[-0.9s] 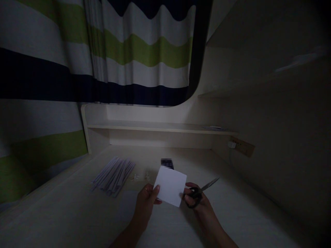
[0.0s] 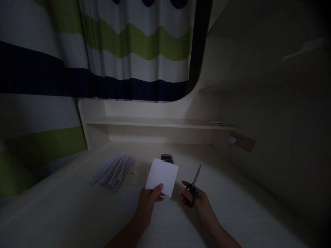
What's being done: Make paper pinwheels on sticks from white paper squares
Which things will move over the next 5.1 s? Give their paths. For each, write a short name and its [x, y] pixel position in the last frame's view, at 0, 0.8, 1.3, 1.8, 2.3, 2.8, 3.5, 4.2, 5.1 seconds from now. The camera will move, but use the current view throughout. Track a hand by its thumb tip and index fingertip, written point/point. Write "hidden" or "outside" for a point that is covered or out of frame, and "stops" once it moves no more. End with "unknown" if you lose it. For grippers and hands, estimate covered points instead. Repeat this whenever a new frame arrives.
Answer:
black-handled scissors: [193, 185] [178, 198] [176, 199] stops
white paper square: [162, 177] [152, 170] [151, 170] [155, 171] [155, 171] [154, 172] [155, 171] [155, 171] [159, 173]
left hand: [163, 185]/[165, 190] [157, 180]/[160, 185] [158, 181]/[160, 184] [161, 183]/[163, 186] [161, 183]/[163, 187] [161, 183]/[163, 187] [161, 183]/[163, 186] [161, 183]/[163, 188] [164, 186]/[166, 193]
right hand: [181, 187]/[181, 182] [172, 211]/[167, 199] [172, 207]/[167, 206] [170, 210]/[165, 208] [171, 210]/[166, 210] [171, 210]/[167, 212] stops

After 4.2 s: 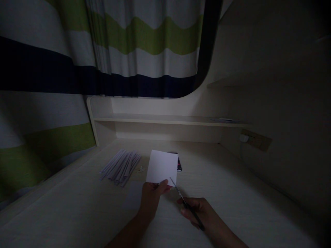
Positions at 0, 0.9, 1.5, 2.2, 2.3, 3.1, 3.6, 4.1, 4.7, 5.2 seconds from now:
black-handled scissors: [184, 200] [184, 200] [185, 200] [185, 199] [185, 199] [184, 200] [182, 202] [202, 185] [203, 186] [209, 184]
white paper square: [162, 168] [166, 170] [168, 172] [168, 172] [168, 172] [167, 174] [161, 171] [168, 181] [179, 194] [182, 178]
left hand: [169, 180]/[171, 185] [171, 183]/[173, 191] [174, 185]/[175, 188] [175, 186]/[176, 192] [175, 186]/[176, 193] [168, 180]/[170, 181] [162, 177]/[163, 177] unknown
right hand: [180, 211]/[177, 211] [179, 211]/[177, 209] [180, 211]/[177, 209] [180, 211]/[179, 212] [180, 211]/[180, 213] [178, 212]/[183, 214] [178, 212]/[178, 210] [196, 187]/[190, 185] [193, 195]/[194, 186] [198, 186]/[200, 181]

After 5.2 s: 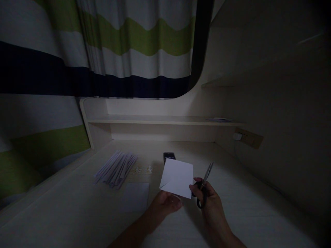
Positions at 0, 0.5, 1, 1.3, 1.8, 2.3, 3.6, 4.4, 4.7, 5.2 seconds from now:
black-handled scissors: [203, 183] [193, 188] [178, 201] [177, 203] [177, 203] [177, 203] [178, 202] stops
white paper square: [177, 178] [166, 174] [154, 166] [157, 169] [157, 170] [158, 170] [158, 170] [159, 171] [161, 172] [162, 173]
left hand: [181, 203]/[182, 193] [169, 184]/[172, 190] [163, 179]/[164, 182] [167, 182]/[167, 187] [167, 183]/[168, 185] [167, 183]/[168, 186] [167, 183]/[169, 185] [169, 185]/[171, 188] [170, 186]/[172, 192] [171, 189]/[172, 196]
right hand: [192, 186]/[195, 180] [183, 191]/[183, 186] [172, 209]/[169, 209] [171, 211]/[168, 210] [171, 211]/[168, 210] [171, 210]/[168, 211] [171, 211]/[170, 209] [172, 211]/[172, 210] stops

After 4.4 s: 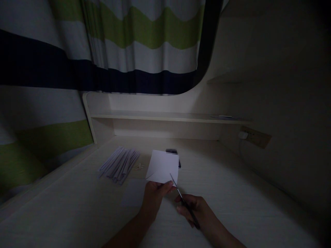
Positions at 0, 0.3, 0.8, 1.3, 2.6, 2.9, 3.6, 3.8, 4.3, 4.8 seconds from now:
black-handled scissors: [182, 198] [183, 197] [183, 197] [182, 197] [182, 199] [184, 210] [200, 185] [204, 183] [207, 183] [184, 194]
white paper square: [163, 167] [164, 168] [166, 169] [166, 170] [165, 173] [169, 180] [179, 199] [180, 185] [181, 178] [162, 166]
left hand: [173, 182]/[174, 185] [174, 183]/[175, 189] [175, 185]/[175, 193] [175, 186]/[176, 193] [165, 176]/[166, 177] unknown
right hand: [176, 207]/[175, 206] [176, 207]/[175, 205] [176, 207]/[176, 206] [176, 207]/[175, 205] [174, 208]/[179, 209] [174, 216]/[175, 209] [192, 192]/[192, 183] [195, 187]/[196, 179] [194, 184]/[197, 179] [178, 201]/[177, 194]

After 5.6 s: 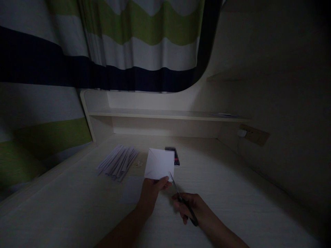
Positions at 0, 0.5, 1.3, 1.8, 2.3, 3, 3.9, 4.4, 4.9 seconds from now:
black-handled scissors: [180, 196] [180, 196] [180, 196] [180, 195] [181, 195] [181, 195] [182, 195] [181, 197] [196, 182]
white paper square: [159, 165] [159, 165] [159, 165] [160, 165] [161, 166] [163, 168] [164, 170] [162, 171] [165, 175]
left hand: [169, 177]/[170, 180] [169, 177]/[168, 175] [169, 178]/[167, 174] [169, 178]/[167, 174] [170, 179]/[169, 178] [172, 181]/[170, 180] [169, 178]/[168, 176] [164, 174]/[163, 173] [165, 177]/[165, 173]
right hand: [173, 204]/[171, 203] [174, 203]/[172, 203] [175, 203]/[173, 204] [174, 203]/[173, 203] [174, 203]/[174, 203] [174, 202]/[175, 202] [174, 204]/[180, 208] [173, 205]/[176, 206] [187, 186]/[187, 183]

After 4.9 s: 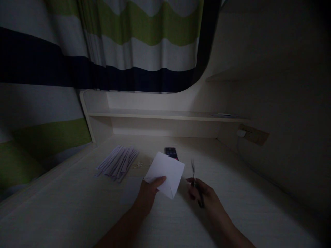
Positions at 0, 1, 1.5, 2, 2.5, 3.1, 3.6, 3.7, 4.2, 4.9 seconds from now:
black-handled scissors: [195, 183] [205, 179] [184, 189] [180, 198] stops
white paper square: [164, 175] [182, 177] [160, 164] [160, 163] [160, 168] [161, 166] [161, 166] [161, 166] [161, 165] [163, 167]
left hand: [165, 178]/[164, 173] [181, 194]/[183, 188] [166, 175]/[167, 180] [168, 177]/[167, 177] [168, 177]/[167, 176] [170, 178]/[169, 180] [169, 178]/[169, 180] [170, 179]/[169, 181] [170, 178]/[169, 183] [171, 180]/[171, 183]
right hand: [187, 186]/[186, 183] [193, 183]/[195, 176] [177, 196]/[176, 191] [174, 205]/[171, 201] [175, 204]/[171, 200] [174, 204]/[172, 201] stops

